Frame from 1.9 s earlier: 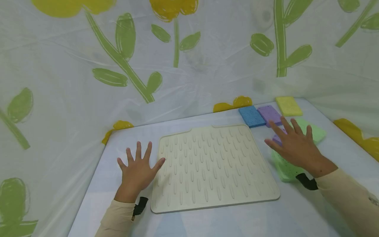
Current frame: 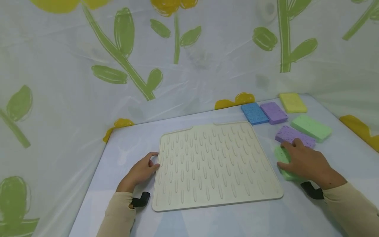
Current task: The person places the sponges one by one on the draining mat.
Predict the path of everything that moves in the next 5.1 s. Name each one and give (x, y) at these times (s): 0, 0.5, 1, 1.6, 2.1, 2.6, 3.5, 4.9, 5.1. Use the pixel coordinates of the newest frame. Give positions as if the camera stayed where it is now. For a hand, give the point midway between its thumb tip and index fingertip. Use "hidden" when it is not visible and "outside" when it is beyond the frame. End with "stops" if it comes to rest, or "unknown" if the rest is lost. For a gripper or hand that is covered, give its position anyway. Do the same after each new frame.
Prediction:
green sponge: (291, 164) (288, 162) (282, 160) (275, 158) (269, 159) (259, 157) (242, 144) (221, 134) (214, 135)
right hand: (280, 156) (278, 155) (273, 152) (268, 152) (261, 153) (253, 154) (240, 145) (218, 137) (212, 137)

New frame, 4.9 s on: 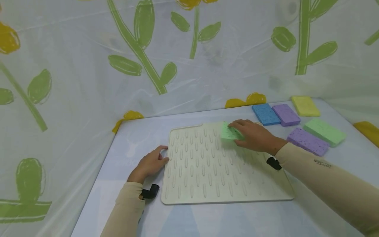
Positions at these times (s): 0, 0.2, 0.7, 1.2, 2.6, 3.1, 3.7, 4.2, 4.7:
green sponge: (235, 132) (227, 132) (210, 135) (198, 139) (186, 139) stops
right hand: (231, 135) (225, 135) (208, 139) (195, 141) (184, 142) (203, 140) (269, 134) (283, 132) (294, 134)

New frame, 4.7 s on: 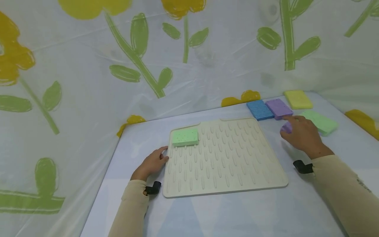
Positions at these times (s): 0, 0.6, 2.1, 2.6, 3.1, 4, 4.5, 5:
speckled purple sponge: (300, 133) (298, 134) (293, 132) (284, 130) (269, 130) (241, 136) (220, 142) (200, 157)
right hand: (284, 126) (292, 131) (287, 129) (277, 128) (263, 131) (237, 138) (215, 146) (195, 161)

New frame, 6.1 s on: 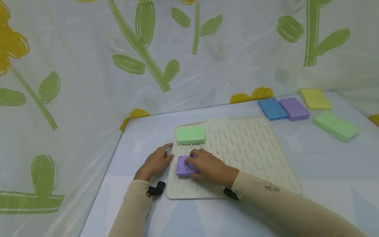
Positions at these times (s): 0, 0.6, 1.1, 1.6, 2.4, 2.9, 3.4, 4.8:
right hand: (187, 171) (189, 172) (194, 166) (215, 144) (255, 126) (272, 117) (284, 114) (290, 114)

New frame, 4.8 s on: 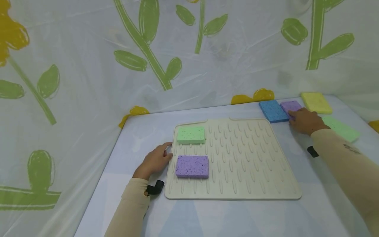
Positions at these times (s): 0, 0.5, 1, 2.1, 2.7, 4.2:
purple sponge: (296, 111) (295, 111) (295, 110) (280, 108) (252, 114) (223, 133)
right hand: (292, 117) (292, 117) (293, 114) (282, 113) (257, 122) (228, 138)

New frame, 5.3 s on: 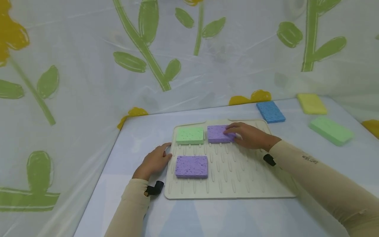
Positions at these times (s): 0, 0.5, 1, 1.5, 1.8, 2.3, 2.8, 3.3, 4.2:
right hand: (228, 138) (240, 136) (258, 135) (272, 132) (277, 129) (292, 123) (313, 124) (321, 129) (321, 132)

